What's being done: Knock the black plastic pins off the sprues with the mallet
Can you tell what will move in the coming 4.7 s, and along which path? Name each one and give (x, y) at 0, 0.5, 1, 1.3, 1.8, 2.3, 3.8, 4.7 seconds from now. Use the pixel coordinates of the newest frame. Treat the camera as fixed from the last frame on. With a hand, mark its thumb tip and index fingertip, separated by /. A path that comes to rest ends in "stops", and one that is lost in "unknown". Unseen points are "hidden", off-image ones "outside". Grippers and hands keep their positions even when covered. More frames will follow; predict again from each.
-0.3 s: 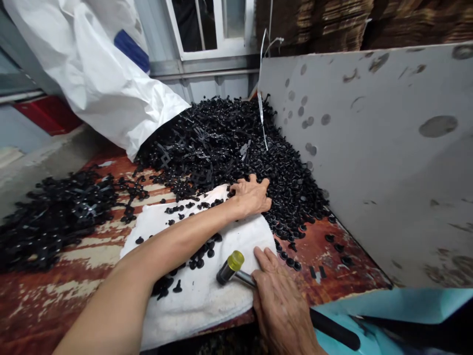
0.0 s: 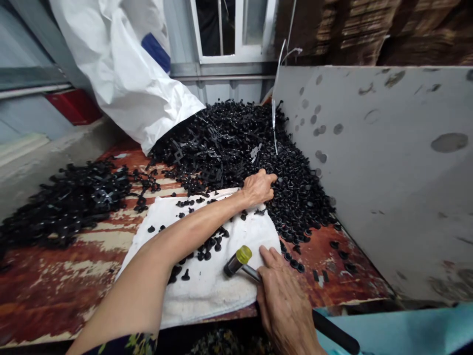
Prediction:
handful of black plastic pins: (260, 195) (220, 229) (225, 223) (224, 222) (230, 219) (229, 223) (216, 230) (228, 229)
left hand: (268, 188)/(273, 183) (244, 217)/(249, 216) (248, 189)/(254, 194) (250, 193)/(249, 196) (251, 180)/(255, 183) (231, 232)/(233, 224) (203, 278)/(202, 235) (201, 282)/(207, 231)
right hand: (270, 280)/(255, 273) (267, 281)/(256, 275) (268, 280)/(254, 271) (267, 283)/(253, 272) (266, 282)/(255, 275) (261, 284)/(257, 276) (255, 286)/(255, 274) (260, 282)/(257, 272)

